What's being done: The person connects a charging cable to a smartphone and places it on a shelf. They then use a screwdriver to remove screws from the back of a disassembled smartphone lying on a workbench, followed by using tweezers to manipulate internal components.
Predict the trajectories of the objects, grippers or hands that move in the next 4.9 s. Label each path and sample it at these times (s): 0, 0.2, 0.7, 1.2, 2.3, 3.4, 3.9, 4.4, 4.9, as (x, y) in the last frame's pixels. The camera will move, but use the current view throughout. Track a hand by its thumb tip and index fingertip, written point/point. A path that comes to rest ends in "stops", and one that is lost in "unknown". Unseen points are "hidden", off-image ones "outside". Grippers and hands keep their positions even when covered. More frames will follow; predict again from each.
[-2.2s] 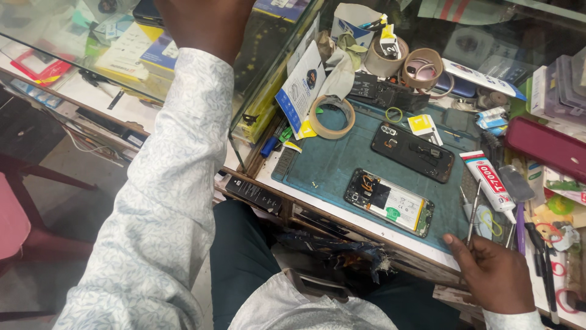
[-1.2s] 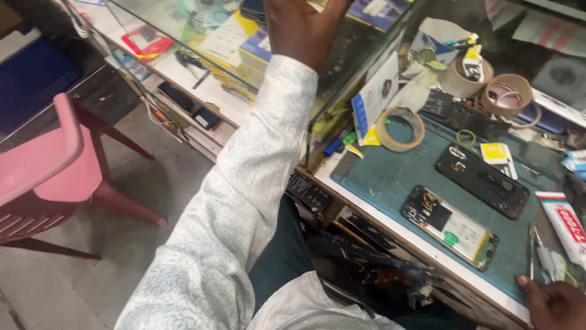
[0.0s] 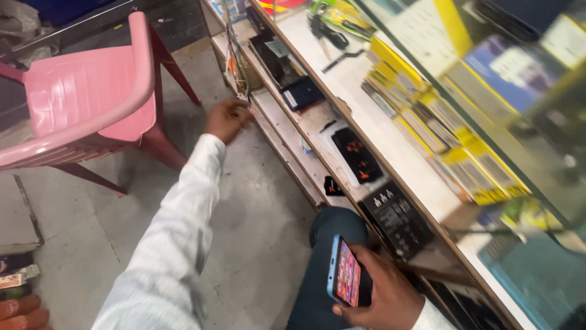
blue smartphone with lit screen: (345, 272) (347, 275) (358, 291) (349, 263) (343, 253) (344, 255) (338, 253) (337, 245) (332, 247)
white charging cable bunch: (236, 75) (236, 75) (241, 67) (253, 124) (294, 201) (306, 194) (298, 191) (286, 186) (277, 183)
left hand: (254, 114)/(253, 105) (246, 89)/(235, 85) (249, 91)/(239, 87) (264, 169)/(266, 163) (310, 227)/(300, 204) (322, 244)/(319, 220) (319, 243)/(315, 220) (314, 237)/(309, 215) (302, 224)/(295, 208)
right hand: (340, 311)/(346, 248) (344, 294)/(351, 248) (357, 300)/(352, 282) (340, 298)/(349, 241) (328, 277)/(351, 233) (322, 268)/(342, 225) (321, 266)/(340, 225) (327, 266)/(345, 222) (327, 270)/(352, 221)

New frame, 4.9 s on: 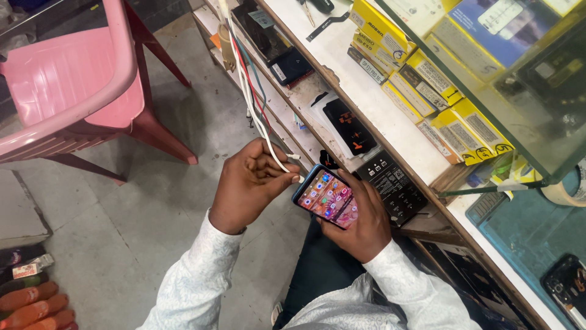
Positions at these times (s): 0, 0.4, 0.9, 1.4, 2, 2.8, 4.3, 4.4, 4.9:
blue smartphone with lit screen: (326, 197) (325, 196) (322, 189) (316, 180) (294, 149) (287, 90) (285, 81) stops
white charging cable bunch: (253, 108) (253, 105) (253, 103) (252, 94) (236, 86) (239, 45) (232, 38) stops
left hand: (294, 176)/(285, 160) (290, 175)/(280, 164) (287, 165)/(286, 151) (274, 150)/(284, 150) (249, 131)/(269, 129) (261, 74)/(269, 73) (264, 90)/(264, 93) (265, 96)/(265, 99) (266, 102)/(266, 104)
right hand: (323, 220)/(344, 169) (324, 220)/(342, 168) (318, 215)/(340, 167) (315, 207)/(337, 158) (300, 177)/(313, 132) (323, 197)/(337, 160) (337, 247)/(334, 232) stops

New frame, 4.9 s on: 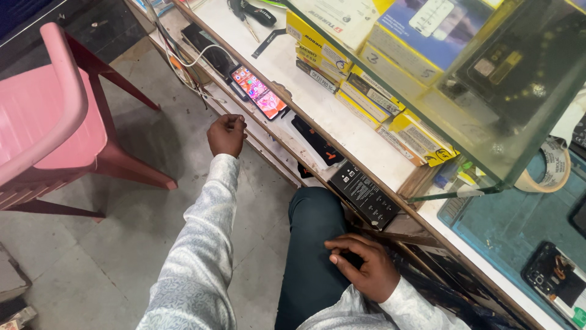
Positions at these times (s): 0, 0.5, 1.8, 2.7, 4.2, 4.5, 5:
left hand: (241, 117)/(242, 119) (251, 185)/(252, 184) (538, 249)/(547, 238) (513, 269)/(538, 225) (509, 271)/(531, 227) (513, 274)/(529, 227) (502, 273)/(538, 235)
right hand: (332, 259)/(328, 245) (339, 264)/(335, 249) outside outside outside outside outside

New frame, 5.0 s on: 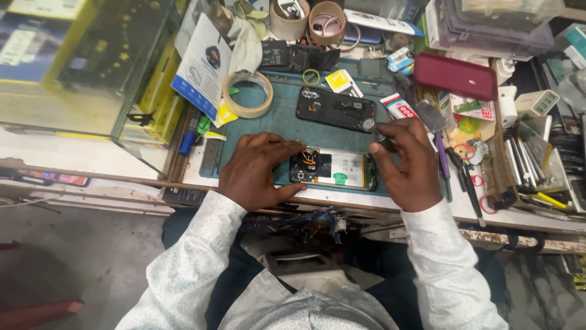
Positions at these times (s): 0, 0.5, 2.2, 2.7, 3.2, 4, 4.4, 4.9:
gray precision screwdriver: (377, 134) (344, 155) hidden (329, 167) (334, 169) (330, 171) (322, 172) (327, 171)
right hand: (373, 148)/(378, 131) (335, 168)/(343, 146) (269, 167)/(273, 137) (324, 180)/(336, 143) (325, 182)/(341, 148) (323, 183)/(333, 152) (319, 182)/(322, 153) (340, 170)/(326, 145)

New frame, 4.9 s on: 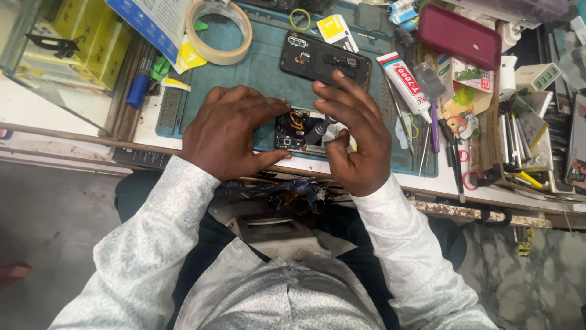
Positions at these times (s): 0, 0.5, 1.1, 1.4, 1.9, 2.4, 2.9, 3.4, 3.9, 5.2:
gray precision screwdriver: (318, 133) (322, 129) (321, 128) (320, 131) (320, 131) (324, 126) (394, 62) (394, 50) (392, 52) (317, 128)
left hand: (286, 159)/(285, 106) (285, 158)/(286, 105) (284, 159)/(284, 105) (283, 159)/(284, 106) (283, 159)/(284, 106) (282, 158)/(284, 107) (282, 160)/(282, 106) (284, 159)/(282, 109) (272, 154)/(286, 110) (272, 148)/(288, 110)
right hand: (332, 133)/(321, 100) (334, 137)/(324, 101) (327, 133)/(322, 100) (333, 138)/(324, 98) (329, 137)/(324, 101) (318, 142)/(333, 89) (373, 74)/(397, 38) (382, 48)/(392, 42) (372, 58)/(386, 44) (299, 143)/(315, 103)

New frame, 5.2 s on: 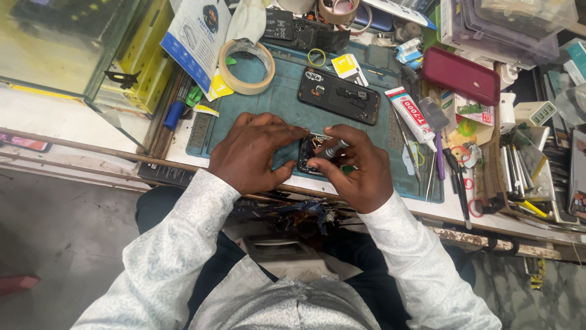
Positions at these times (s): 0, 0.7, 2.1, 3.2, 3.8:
right hand: (315, 163)/(330, 129) (338, 161)/(323, 114) (340, 164)/(323, 120) (339, 162)/(323, 120) (322, 167)/(319, 123)

